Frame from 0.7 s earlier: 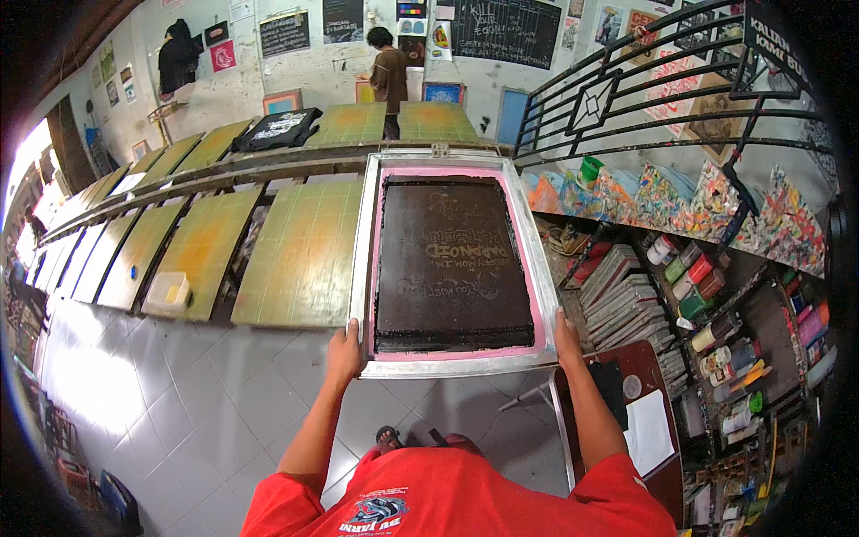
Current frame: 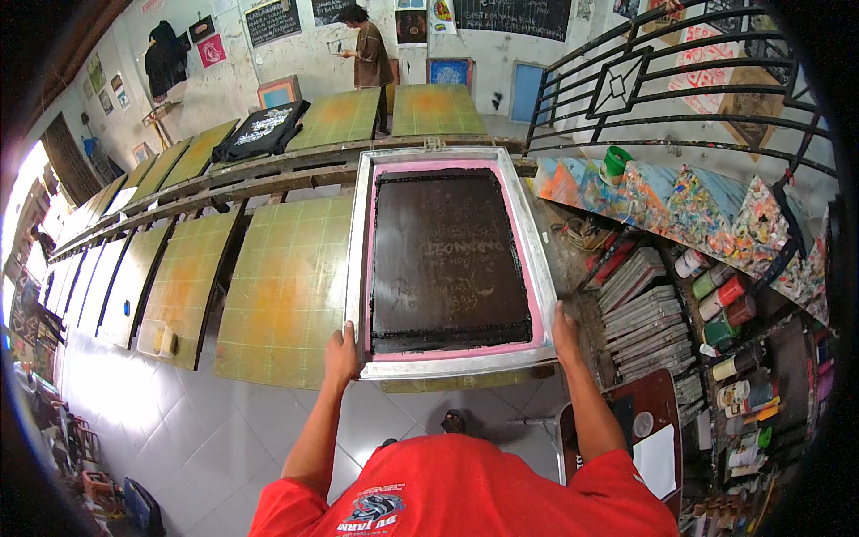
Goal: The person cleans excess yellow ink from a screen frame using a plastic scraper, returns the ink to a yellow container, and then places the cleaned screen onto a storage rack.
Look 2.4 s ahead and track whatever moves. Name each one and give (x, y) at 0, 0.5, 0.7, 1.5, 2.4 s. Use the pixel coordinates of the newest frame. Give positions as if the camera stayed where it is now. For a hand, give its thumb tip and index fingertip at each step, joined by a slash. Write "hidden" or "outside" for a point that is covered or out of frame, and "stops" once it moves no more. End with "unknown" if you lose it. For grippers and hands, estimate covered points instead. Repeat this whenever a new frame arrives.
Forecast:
left hand: (348, 324)/(348, 341) (356, 321)/(345, 332) (360, 323)/(347, 331) (318, 355)/(325, 353) outside
right hand: (559, 302)/(550, 319) (554, 299)/(551, 318) (554, 302)/(555, 314) (590, 331)/(584, 328) outside/(481, 531)

